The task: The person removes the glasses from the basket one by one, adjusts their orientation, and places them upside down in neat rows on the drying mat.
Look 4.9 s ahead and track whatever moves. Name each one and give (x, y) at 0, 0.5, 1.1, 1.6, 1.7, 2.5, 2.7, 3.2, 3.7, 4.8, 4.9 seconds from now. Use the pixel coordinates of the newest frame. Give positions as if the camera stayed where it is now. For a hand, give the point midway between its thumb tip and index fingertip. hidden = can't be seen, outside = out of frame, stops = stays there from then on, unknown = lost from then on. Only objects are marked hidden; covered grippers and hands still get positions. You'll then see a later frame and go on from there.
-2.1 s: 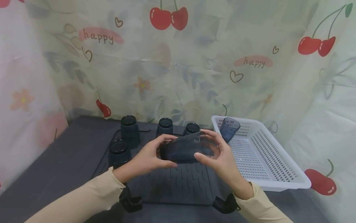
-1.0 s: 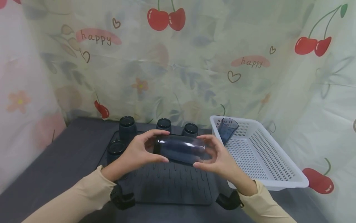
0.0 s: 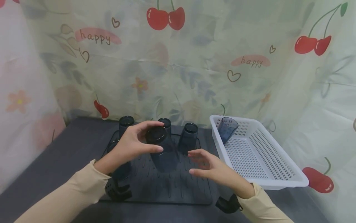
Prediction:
dark blue translucent glass: (162, 149) (159, 149) (160, 153) (161, 159) (161, 159) (161, 161) stops
left hand: (164, 135) (164, 135) (169, 140) (170, 144) (170, 145) (170, 148) stops
right hand: (188, 159) (189, 170) (190, 173) (190, 174) (191, 174) (191, 176) (190, 176) (189, 175) stops

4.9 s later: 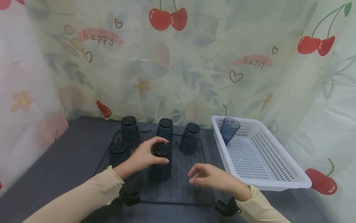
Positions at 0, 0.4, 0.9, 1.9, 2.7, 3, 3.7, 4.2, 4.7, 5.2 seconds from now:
right hand: (189, 176) (189, 176) (189, 174) (202, 140) (223, 112) (229, 109) (230, 115) (228, 122) stops

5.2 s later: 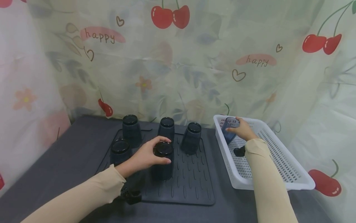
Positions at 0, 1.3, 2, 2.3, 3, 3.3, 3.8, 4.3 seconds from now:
dark blue translucent glass: (230, 129) (236, 141) (237, 142) (238, 142) (241, 139) (244, 134) (246, 124) (237, 121)
left hand: (172, 149) (171, 149) (171, 150) (171, 149) (171, 149) (170, 147) (168, 142) (167, 134)
right hand: (230, 123) (232, 132) (233, 133) (234, 133) (241, 129) (245, 124) (247, 115) (242, 113)

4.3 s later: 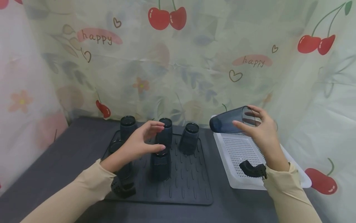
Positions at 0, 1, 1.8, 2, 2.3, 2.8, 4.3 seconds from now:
dark blue translucent glass: (233, 121) (206, 128) (192, 136) (189, 138) (188, 139) (187, 139) (180, 143)
left hand: (165, 134) (175, 131) (179, 136) (180, 138) (180, 139) (177, 138) (175, 129)
right hand: (239, 113) (218, 121) (206, 130) (204, 131) (203, 131) (203, 132) (199, 164)

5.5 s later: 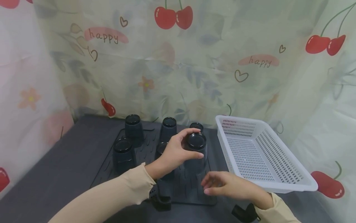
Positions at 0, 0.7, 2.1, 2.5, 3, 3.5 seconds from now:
dark blue translucent glass: (195, 152) (195, 161) stops
left hand: (201, 141) (201, 148) (202, 152) stops
right hand: (203, 186) (203, 190) (202, 191) stops

